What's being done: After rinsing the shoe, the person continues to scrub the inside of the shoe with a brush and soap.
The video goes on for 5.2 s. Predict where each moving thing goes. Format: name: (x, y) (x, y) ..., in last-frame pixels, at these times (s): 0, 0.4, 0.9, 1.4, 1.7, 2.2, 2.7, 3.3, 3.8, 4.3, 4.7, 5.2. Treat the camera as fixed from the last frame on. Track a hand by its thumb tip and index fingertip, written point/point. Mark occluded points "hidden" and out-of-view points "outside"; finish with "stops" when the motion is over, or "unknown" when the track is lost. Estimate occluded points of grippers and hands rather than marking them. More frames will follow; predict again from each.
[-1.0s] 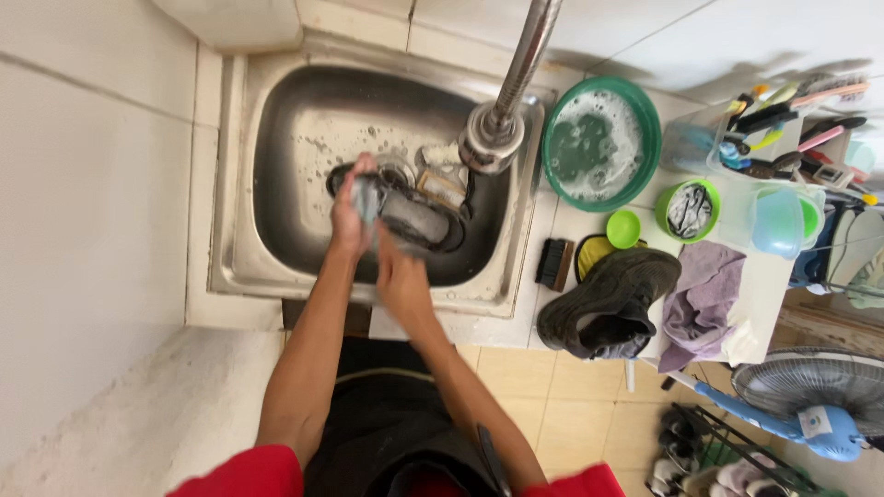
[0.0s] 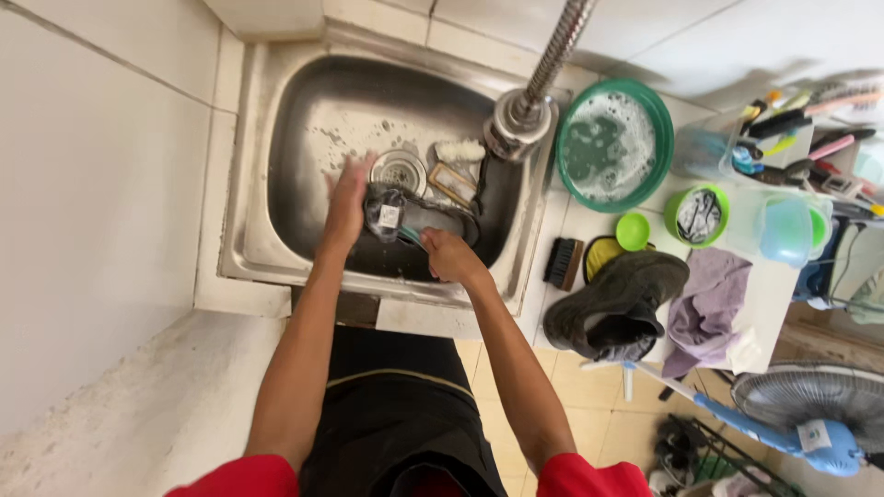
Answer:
wet black shoe: (417, 221) (404, 212) (406, 216) (412, 211) (409, 198) (416, 206) (420, 199) (420, 208) (425, 208) (430, 210) (418, 201) (420, 197)
teal-handled scrub brush: (413, 237) (407, 233) (406, 235) (405, 236) (401, 227) (395, 199) (403, 190) (400, 206) (393, 211) (404, 219) (408, 215) (418, 227)
left hand: (363, 175)/(378, 159) (405, 175)/(429, 185) (420, 187)/(424, 204) (411, 185)/(426, 201) (389, 167)/(431, 178) (381, 168)/(396, 168) (361, 163)/(391, 153) (375, 162)/(397, 160) (374, 159)/(402, 159) (402, 158)/(415, 155) (370, 168)/(392, 178) (403, 155)/(401, 160)
right hand: (417, 238)/(415, 259) (415, 246)/(419, 261) (399, 249)/(408, 262) (417, 260)/(422, 282) (401, 265)/(408, 263) (406, 231)/(404, 196) (420, 218)/(415, 185) (407, 236)/(405, 210) (397, 247)/(395, 234) (407, 249)/(404, 230) (413, 244)/(408, 221) (425, 238)/(423, 244)

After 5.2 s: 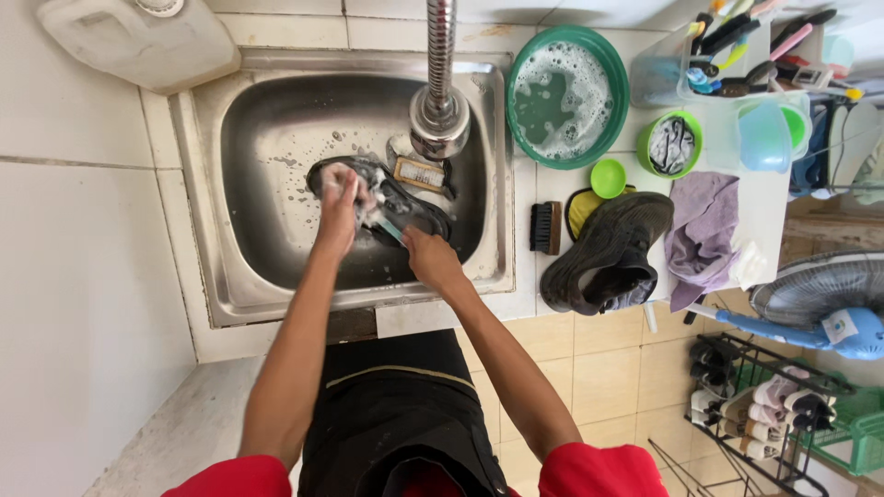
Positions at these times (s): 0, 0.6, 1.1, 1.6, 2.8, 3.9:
teal-handled scrub brush: (391, 229) (393, 220) hidden hidden (409, 230) hidden
left hand: (351, 166)/(353, 170) (377, 190)/(379, 175) (356, 194)/(363, 186) (386, 179)/(367, 163) (394, 178)/(402, 171) (397, 184)/(403, 189)
right hand: (400, 239)/(401, 244) (407, 231)/(408, 231) (390, 222)/(400, 222) (379, 210)/(387, 231) (429, 243)/(437, 266) (389, 226)/(395, 245)

